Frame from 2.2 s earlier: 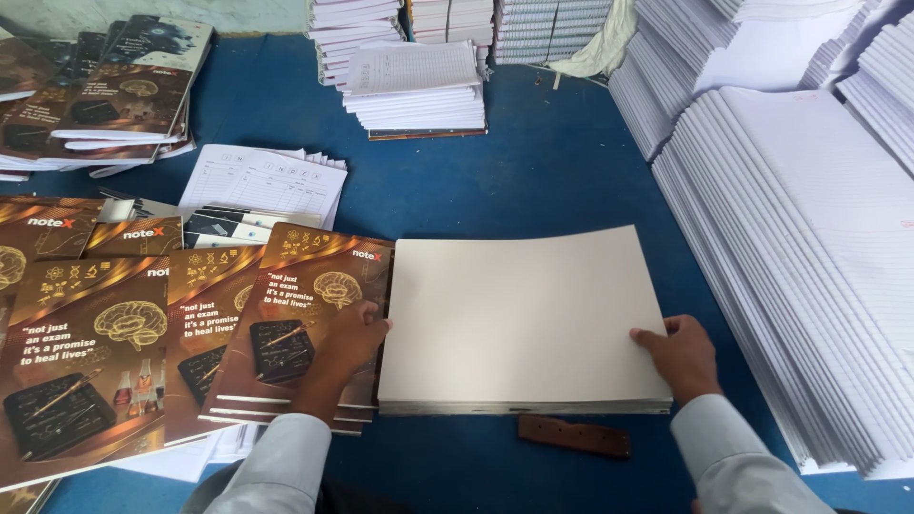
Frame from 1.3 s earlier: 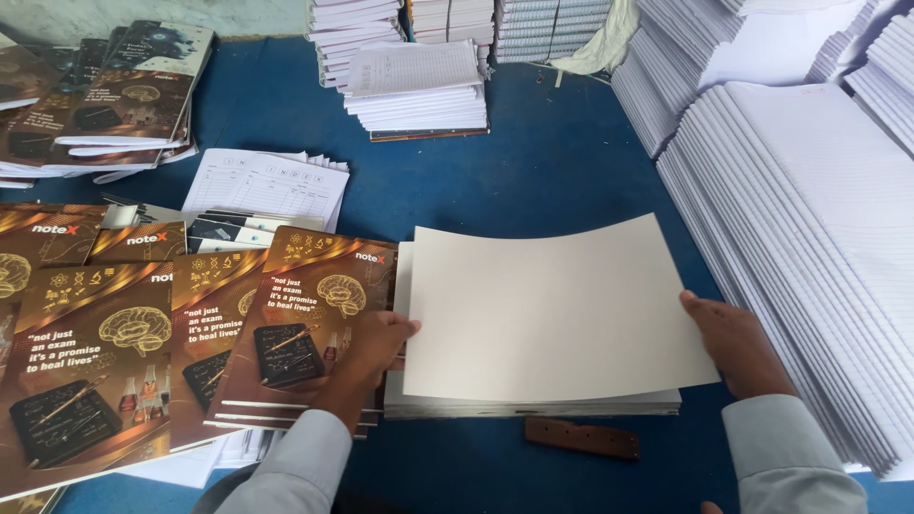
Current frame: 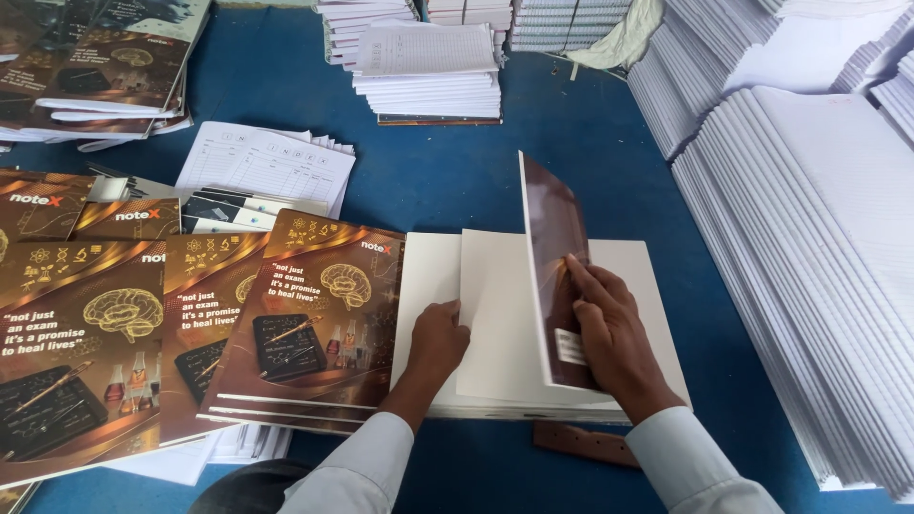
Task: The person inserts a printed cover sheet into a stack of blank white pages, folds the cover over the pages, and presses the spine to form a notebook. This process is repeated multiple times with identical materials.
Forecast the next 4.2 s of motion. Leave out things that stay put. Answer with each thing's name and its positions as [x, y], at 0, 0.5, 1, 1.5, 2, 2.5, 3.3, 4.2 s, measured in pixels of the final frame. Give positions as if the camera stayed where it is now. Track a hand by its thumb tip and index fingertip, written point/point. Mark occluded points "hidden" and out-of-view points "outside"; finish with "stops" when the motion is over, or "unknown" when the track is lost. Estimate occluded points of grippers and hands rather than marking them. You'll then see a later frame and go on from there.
brown printed notebook cover sheet: [550, 300] [530, 298] [528, 306] [523, 317] stops
left hand: [460, 328]/[455, 302] [459, 327]/[458, 304] [456, 327]/[459, 304] [451, 325]/[456, 311] [463, 327]/[458, 317] [457, 329]/[459, 322] [507, 369]/[484, 328] [504, 369]/[507, 291]
right hand: [578, 305]/[569, 263] [529, 319]/[559, 266] [522, 330]/[552, 276] [515, 336]/[546, 284] [509, 341]/[540, 289] [505, 343]/[537, 293] [520, 331]/[543, 297] [597, 469]/[598, 443]

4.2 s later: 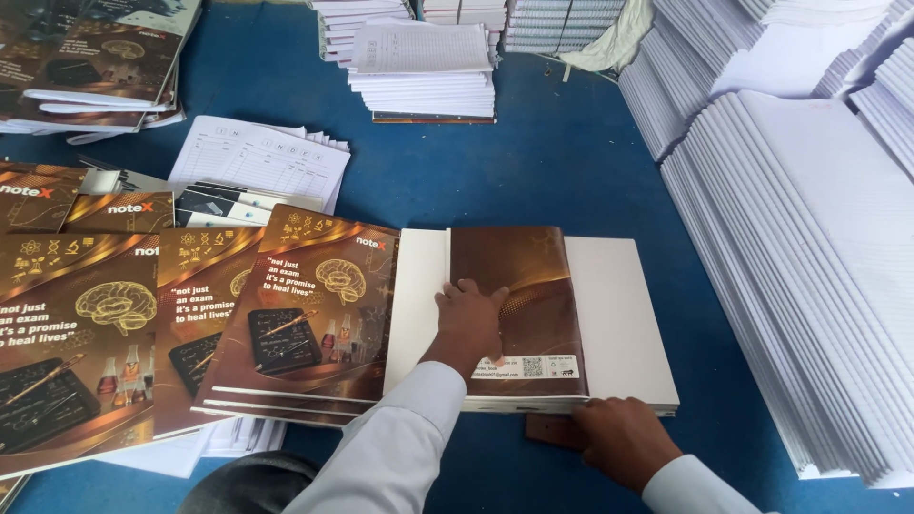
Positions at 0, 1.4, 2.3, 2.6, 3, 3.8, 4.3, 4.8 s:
flat brown wooden block: [571, 431] [578, 322] [559, 235] [565, 284] [575, 377] [586, 444] stops
left hand: [497, 362]/[501, 286] [495, 347]/[530, 305] [496, 354]/[526, 311] [504, 348]/[532, 306] [500, 358]/[531, 310] [499, 354]/[528, 309] [534, 365]/[520, 322] [552, 339]/[525, 312]
right hand: [586, 459]/[588, 434] [589, 333]/[575, 306] [570, 239]/[561, 217] [576, 288]/[563, 266] [591, 384]/[571, 357] [571, 377]/[586, 359] [577, 344]/[572, 362] [581, 332]/[583, 351]

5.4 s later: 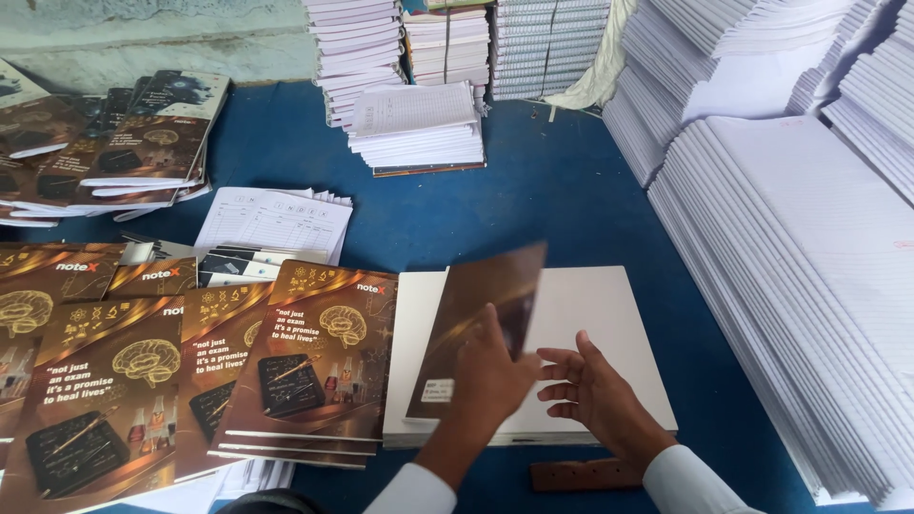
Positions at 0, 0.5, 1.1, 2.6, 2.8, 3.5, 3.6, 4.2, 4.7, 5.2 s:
brown printed notebook cover sheet: [478, 333] [393, 308] [323, 340] [310, 341] stops
brown printed notebook cover sheet: [557, 336] [557, 336] [557, 336] [507, 349] [531, 351] [513, 334] [504, 335] [473, 328] [458, 336] [455, 340]
left hand: [537, 354]/[488, 303] [363, 325]/[351, 335] [260, 359]/[247, 334] [411, 359]/[400, 340] [420, 352]/[411, 333] [452, 360]/[438, 339] [453, 361]/[441, 342] [449, 362]/[443, 341] [434, 354]/[441, 341] [451, 359]/[445, 353]
right hand: [585, 331]/[537, 360] [570, 350]/[572, 370] [596, 376]/[656, 359] [651, 350]/[673, 365] [676, 345]/[681, 355] [586, 318]/[573, 317] [570, 323]/[556, 320] [529, 350]/[551, 296] [504, 357]/[526, 305] [496, 364]/[519, 312]

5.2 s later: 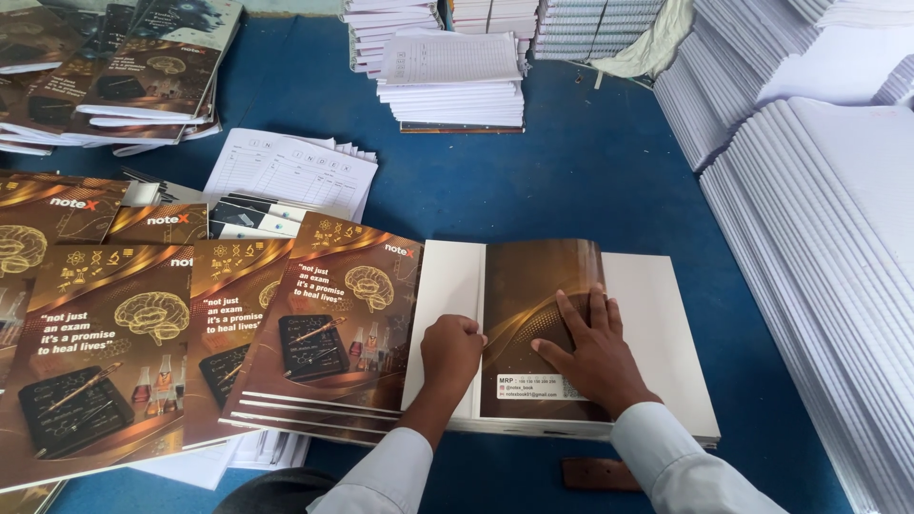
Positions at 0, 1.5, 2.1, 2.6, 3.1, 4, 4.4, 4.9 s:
flat brown wooden block: [607, 474] [607, 474] [607, 478] [606, 479] [602, 413] [615, 288] [607, 251] [610, 305]
left hand: [483, 337]/[476, 330] [518, 371]/[500, 345] [522, 364]/[512, 319] [527, 350]/[533, 317] [519, 360]/[529, 328] [520, 353]/[533, 317] [517, 354]/[531, 315] [522, 357]/[532, 324]
right hand: [533, 347]/[560, 294] [543, 342]/[556, 310] [607, 477]/[614, 471] [612, 484]/[607, 467] [615, 423]/[594, 392] [619, 295]/[612, 267] [610, 255]/[610, 232] [623, 306]/[607, 285]

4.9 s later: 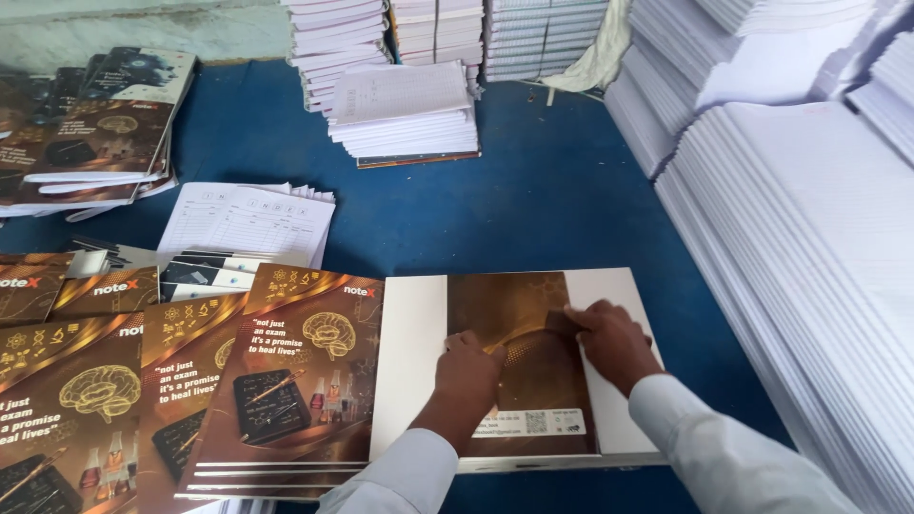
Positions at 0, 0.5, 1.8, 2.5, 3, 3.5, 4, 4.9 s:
brown printed notebook cover sheet: [517, 361] [522, 361] [523, 362] [470, 326] [325, 342] [304, 353] [290, 363] [290, 363]
brown printed notebook cover sheet: [411, 357] [411, 357] [411, 357] [411, 357] [411, 357] [411, 357] [411, 357] [502, 365]
flat brown wooden block: [574, 327] [597, 416] outside stops
left hand: [488, 392]/[497, 355] [493, 382]/[503, 349] [503, 385]/[502, 365] [509, 349]/[484, 299] [275, 361]/[260, 296] [233, 394]/[212, 325] [382, 375]/[373, 355] [378, 360]/[373, 358]
right hand: [583, 330]/[566, 309] [605, 430]/[586, 401] [581, 390]/[583, 383] [593, 374]/[603, 375] [609, 394]/[651, 367] [608, 396]/[651, 365] [605, 392]/[650, 364] [603, 379]/[626, 377]

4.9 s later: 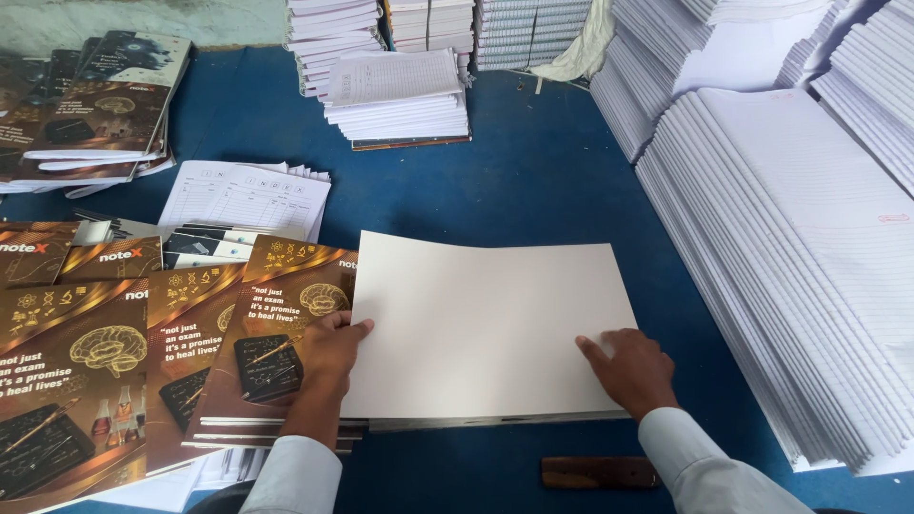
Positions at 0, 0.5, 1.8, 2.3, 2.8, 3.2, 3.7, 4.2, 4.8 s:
brown printed notebook cover sheet: [488, 330] [499, 328] [549, 319] [520, 299] [489, 295] [469, 309] [461, 315] stops
left hand: [372, 321]/[367, 321] [385, 326]/[366, 321] [424, 327]/[423, 318] [431, 332]/[423, 315] [429, 334]/[425, 312] [426, 332]/[425, 310] [431, 331]/[427, 326] [427, 329]/[426, 324] [437, 342]/[439, 334]
right hand: [581, 341]/[604, 342] [612, 338]/[646, 342] [682, 304]/[693, 293] [565, 296]/[544, 292] [514, 315]/[526, 271] [483, 329]/[512, 271] [475, 335]/[505, 281] [474, 337]/[503, 284] [474, 341]/[508, 293]

